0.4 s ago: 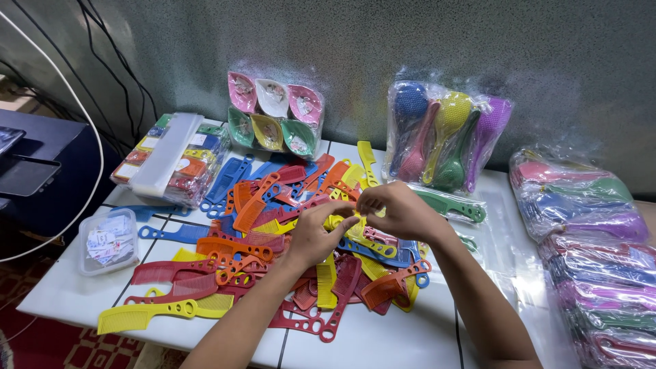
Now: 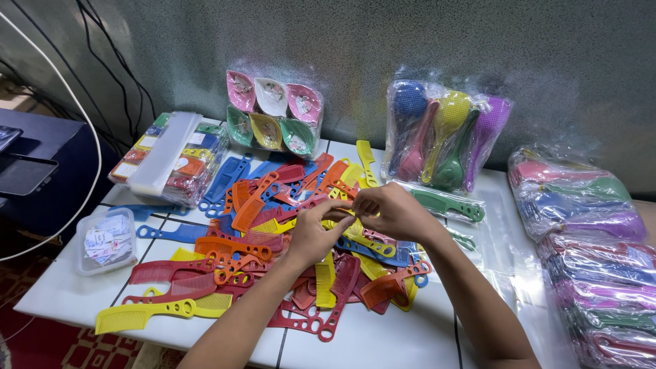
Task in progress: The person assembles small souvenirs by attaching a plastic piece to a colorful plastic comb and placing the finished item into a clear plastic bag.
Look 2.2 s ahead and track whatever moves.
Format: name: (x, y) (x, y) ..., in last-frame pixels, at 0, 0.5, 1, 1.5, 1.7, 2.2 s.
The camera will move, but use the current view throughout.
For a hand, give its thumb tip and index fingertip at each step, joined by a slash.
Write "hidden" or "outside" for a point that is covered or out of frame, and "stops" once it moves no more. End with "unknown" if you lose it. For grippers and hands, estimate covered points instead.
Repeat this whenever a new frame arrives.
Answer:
small clear plastic bag: (354, 212) (342, 199) (342, 191) (351, 185) stops
left hand: (354, 219)/(354, 207) (319, 192)/(320, 185) (297, 181)/(299, 175) (301, 185)/(311, 181) (304, 192)/(316, 183) (309, 186)/(315, 182)
right hand: (363, 220)/(352, 212) (379, 210)/(368, 193) (393, 189)/(388, 177) (402, 170)/(394, 166) (397, 180)/(392, 167) (394, 175)/(392, 175)

